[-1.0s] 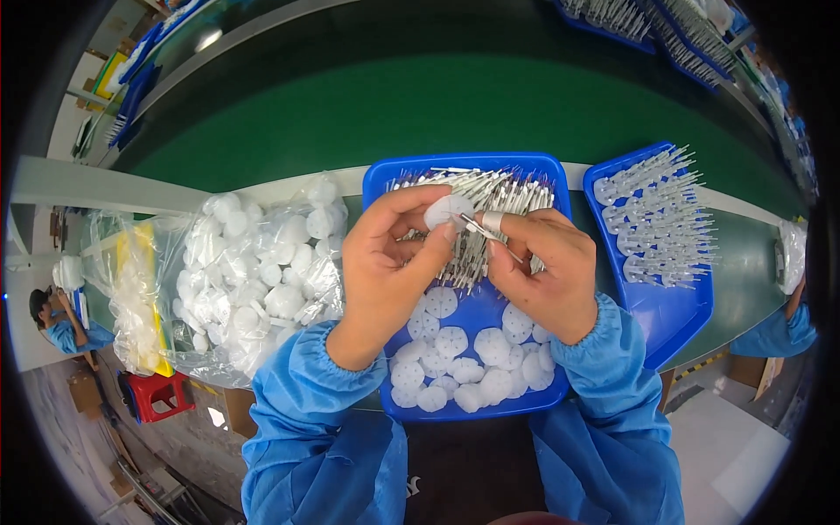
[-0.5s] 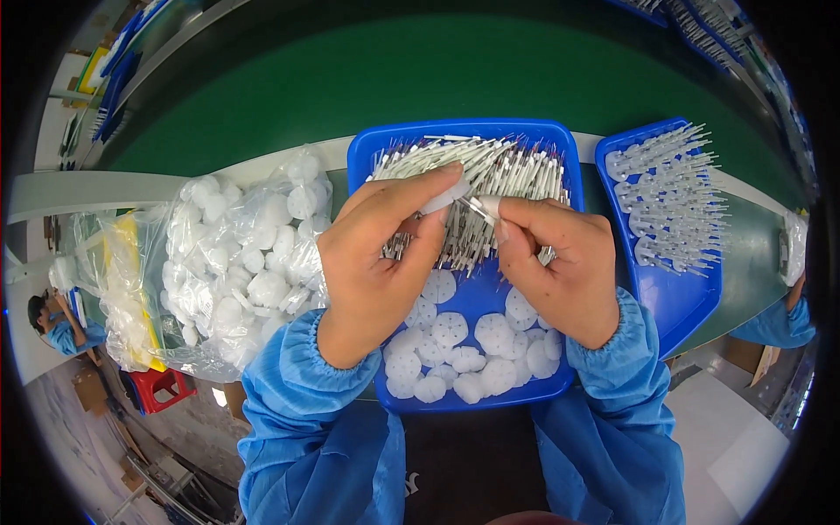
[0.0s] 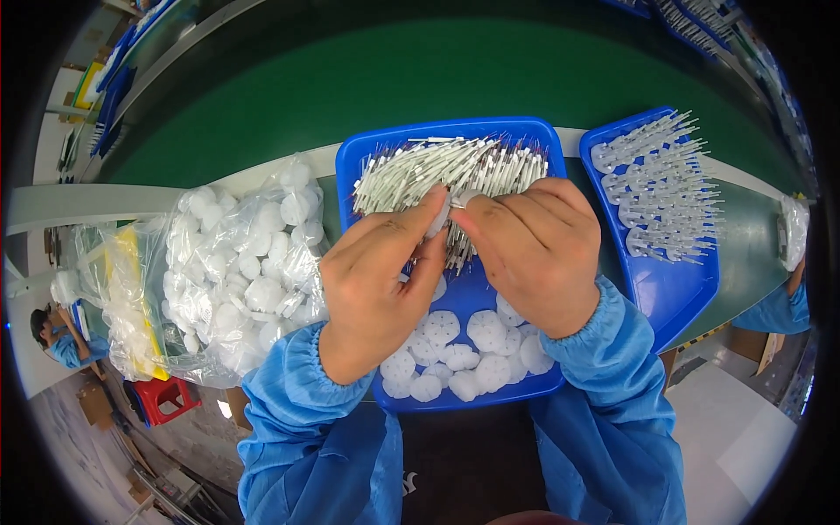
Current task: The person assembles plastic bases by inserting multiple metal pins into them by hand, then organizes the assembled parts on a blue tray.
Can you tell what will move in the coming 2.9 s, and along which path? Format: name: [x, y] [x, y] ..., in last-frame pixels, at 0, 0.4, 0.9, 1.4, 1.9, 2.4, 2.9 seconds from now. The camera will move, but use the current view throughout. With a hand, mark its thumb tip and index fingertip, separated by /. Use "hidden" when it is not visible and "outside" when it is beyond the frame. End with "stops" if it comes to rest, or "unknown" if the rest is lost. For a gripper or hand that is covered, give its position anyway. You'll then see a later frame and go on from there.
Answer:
round white plastic base: [438, 214] [437, 218] [452, 230] [403, 216] [386, 186] [437, 213] [428, 212]
white-sleeved metal pin: hidden hidden hidden [418, 254] [442, 255] [465, 256] [463, 266]
white-sleeved metal pin: hidden hidden hidden hidden hidden [508, 222] [460, 232]
left hand: [433, 235]/[440, 189] [451, 245]/[441, 184] [456, 251]/[461, 201] [391, 209]/[410, 191] [393, 199]/[392, 155] [435, 231]/[440, 187] [424, 230]/[428, 183]
right hand: [466, 218]/[477, 205] [467, 223]/[470, 189] [471, 229]/[477, 207] [461, 159]/[457, 151] [485, 194]/[484, 186] [483, 228]/[470, 207] [475, 240]/[483, 212]

